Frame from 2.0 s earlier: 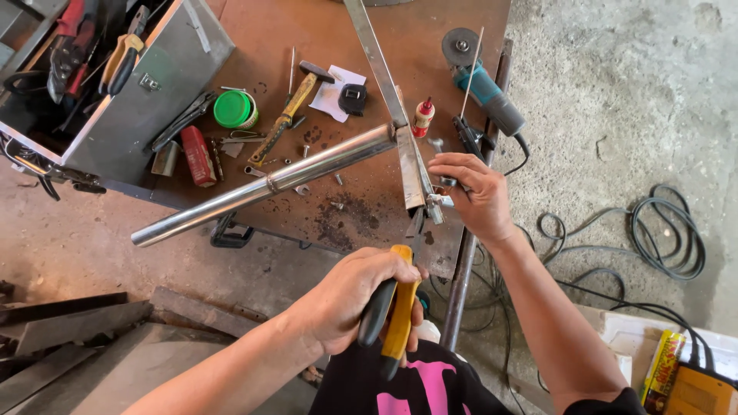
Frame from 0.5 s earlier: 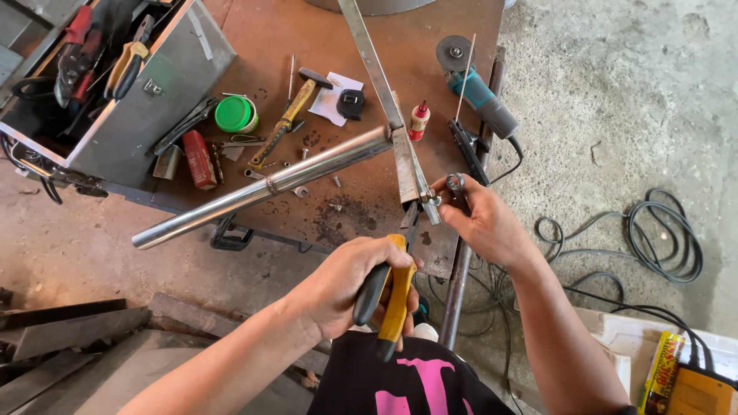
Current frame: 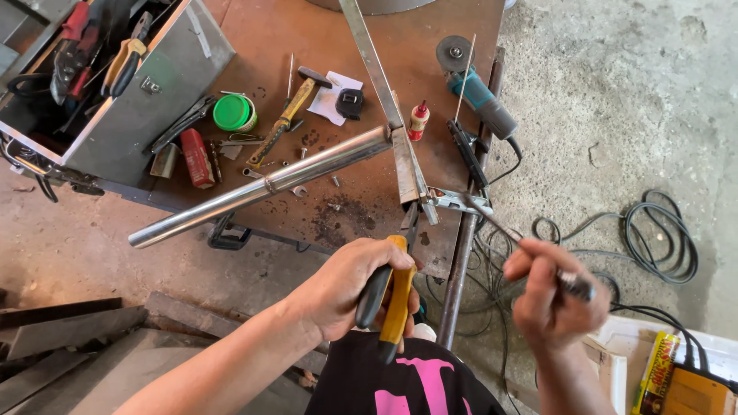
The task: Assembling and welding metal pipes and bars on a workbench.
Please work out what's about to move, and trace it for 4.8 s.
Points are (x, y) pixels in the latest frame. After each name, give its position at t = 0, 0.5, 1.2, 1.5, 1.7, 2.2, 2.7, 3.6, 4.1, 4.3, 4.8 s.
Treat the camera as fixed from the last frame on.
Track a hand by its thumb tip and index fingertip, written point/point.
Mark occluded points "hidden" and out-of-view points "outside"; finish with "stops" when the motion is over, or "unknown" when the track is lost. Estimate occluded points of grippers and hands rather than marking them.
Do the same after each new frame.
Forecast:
yellow and black long-nose pliers: (393, 274) (391, 276) (388, 278) (392, 279) (386, 278) (387, 276) (386, 295) (377, 286) (380, 277) (381, 276) (388, 281)
steel combination wrench: (521, 242) (478, 263) (442, 250) (423, 132) (414, 161) (435, 240) (457, 277) (458, 271) (451, 268) stops
left hand: (401, 260)/(417, 271) (401, 263)/(416, 276) (399, 263)/(415, 276) (400, 265)/(417, 275) (396, 264)/(412, 273) (395, 263)/(412, 271) (393, 278)/(414, 285) (374, 264)/(386, 286) (384, 253)/(390, 279) (395, 251)/(395, 275) (393, 266)/(405, 279)
right hand: (538, 250)/(523, 239) (493, 291)/(485, 268) (431, 255)/(434, 235) (408, 100)/(417, 107) (400, 137)/(407, 136) (437, 231)/(426, 256) (454, 318)/(451, 304) (463, 310)/(455, 299) (457, 310)/(451, 300) stops

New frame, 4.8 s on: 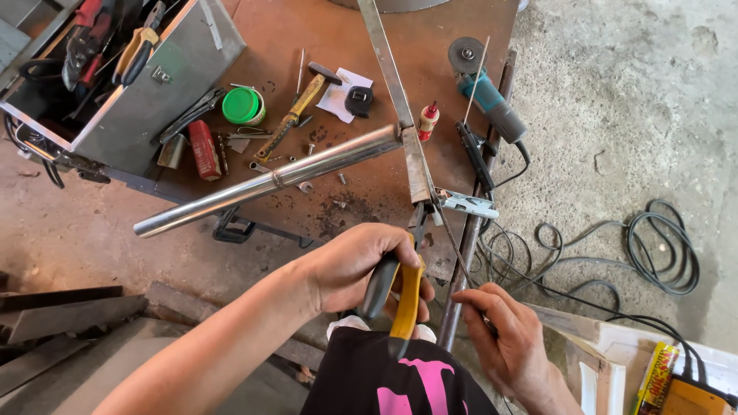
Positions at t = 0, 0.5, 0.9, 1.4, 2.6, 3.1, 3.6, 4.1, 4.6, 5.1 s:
yellow and black long-nose pliers: (400, 271) (397, 269) (399, 271) (404, 277) (399, 271) (393, 277) (383, 320) (375, 299) (369, 306) (314, 344)
steel combination wrench: (461, 263) (449, 254) (458, 253) (462, 208) (454, 182) (466, 170) (448, 277) (398, 315) (385, 316) (324, 357)
steel hex bolt: (437, 198) (435, 197) (438, 194) (436, 199) (433, 194) (443, 221) stops
left hand: (406, 256)/(417, 270) (406, 254)/(418, 270) (412, 252)/(417, 267) (419, 253)/(422, 264) (418, 253)/(417, 263) (411, 256)/(407, 269) (398, 297)/(399, 306) (391, 289)/(389, 291) (384, 302)/(382, 301) (324, 331)/(321, 332)
right hand: (467, 307)/(459, 296) (452, 306)/(450, 287) (453, 292)/(459, 286) (474, 205)/(478, 234) (434, 154)/(455, 195) (430, 145)/(445, 194) (478, 307)/(465, 311) (410, 350)/(414, 324) (394, 349)/(401, 331) (402, 340)/(407, 335)

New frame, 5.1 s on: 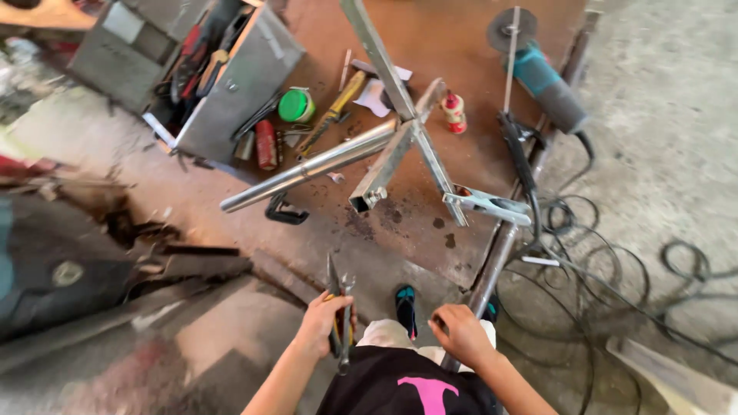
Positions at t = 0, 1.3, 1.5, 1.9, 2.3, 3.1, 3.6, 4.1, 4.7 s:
yellow and black long-nose pliers: (338, 307) (348, 350) (358, 340) (350, 327) (374, 322) (410, 317) (480, 238) (475, 201) (504, 238)
steel combination wrench: (346, 320) (347, 384) (354, 367) (355, 323) (377, 320) (423, 315) hidden hidden (472, 251)
black electrode holder with welding rod: (518, 152) (518, 152) (518, 152) (518, 152) (518, 152) (518, 152) (518, 152) (638, 130) outside
steel hex bolt: (378, 194) (378, 194) (378, 194) (378, 194) (510, 194) (660, 223) stops
left hand: (349, 296)/(347, 297) (348, 349)/(345, 350) (366, 341)/(360, 341) (361, 339)/(353, 334) (384, 326)/(374, 317) (423, 317)/(417, 301) (480, 252)/(472, 235) (473, 212)/(468, 198) (503, 299)/(501, 287)
right hand: (430, 321)/(436, 317) (434, 322)/(437, 319) (434, 320)/(438, 317) (482, 203)/(473, 202) (515, 198)/(514, 183) (651, 261)/(617, 264) (683, 199)/(687, 198) (637, 178)/(653, 166) outside

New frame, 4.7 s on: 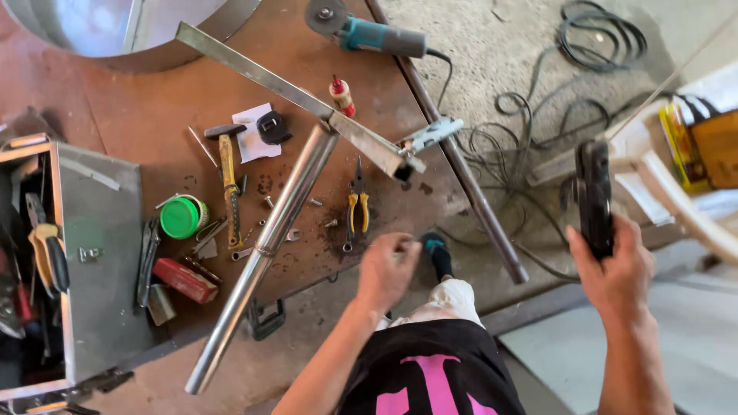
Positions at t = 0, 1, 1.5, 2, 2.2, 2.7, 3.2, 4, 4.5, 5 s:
black electrode holder with welding rod: (594, 198) (497, 382) (494, 377) (494, 370) (492, 368) (503, 384) (508, 382) (505, 370) (503, 370) (520, 388)
left hand: (417, 246)/(409, 240) (448, 383)/(470, 377) (446, 370)/(469, 377) (448, 358)/(472, 366) (450, 364)/(471, 373) (458, 373)/(479, 375) (460, 375)/(480, 365) (458, 367)/(475, 357) (458, 367)/(474, 358) (473, 389)/(486, 372)
right hand: (570, 231)/(609, 220) (495, 391)/(511, 367) (495, 381)/(519, 361) (495, 373)/(523, 357) (495, 377)/(519, 360) (504, 386)/(528, 365) (497, 380)/(520, 361) (493, 374)/(514, 359) (494, 374)/(512, 356) (502, 385)/(514, 366)

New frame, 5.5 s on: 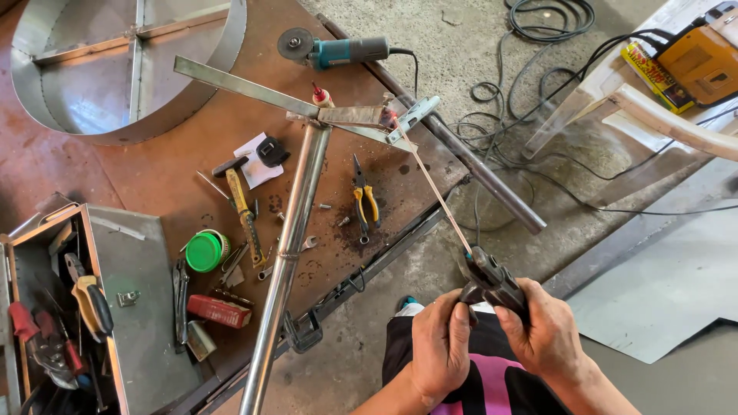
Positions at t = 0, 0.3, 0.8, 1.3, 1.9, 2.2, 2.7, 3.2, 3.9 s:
black electrode holder with welding rod: (494, 282) (490, 280) (487, 280) (486, 278) (499, 287) (495, 287) (490, 280) (488, 283) (594, 199)
left hand: (463, 305)/(471, 294) (460, 303)/(468, 291) (458, 301)/(468, 289) (457, 299)/(466, 289) (467, 308)/(472, 295) (462, 309)/(469, 295) (458, 301)/(469, 291) (457, 306)/(471, 293) (454, 260)/(450, 251)
right hand: (500, 306)/(509, 287) (496, 303)/(507, 283) (495, 301)/(505, 282) (493, 298)/(505, 281) (503, 307)/(514, 287) (501, 309)/(514, 288) (497, 301)/(508, 283) (498, 304)/(509, 286) (590, 217)/(600, 209)

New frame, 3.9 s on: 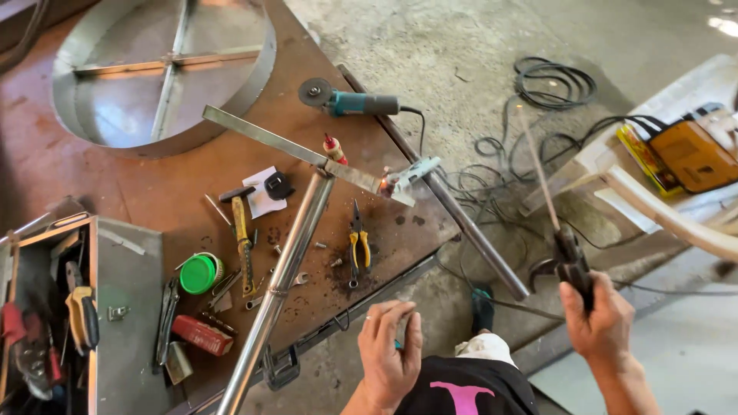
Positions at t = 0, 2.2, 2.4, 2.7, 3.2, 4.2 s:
black electrode holder with welding rod: (573, 267) (357, 138) stops
small oil bottle with red nozzle: (333, 150) (306, 113) (315, 98) (307, 93) (305, 109) (298, 104)
right hand: (566, 287)/(578, 279) (302, 141)/(292, 119) (309, 123)/(290, 104) (300, 124)/(289, 125) (297, 135)/(290, 141) (303, 134)/(292, 141)

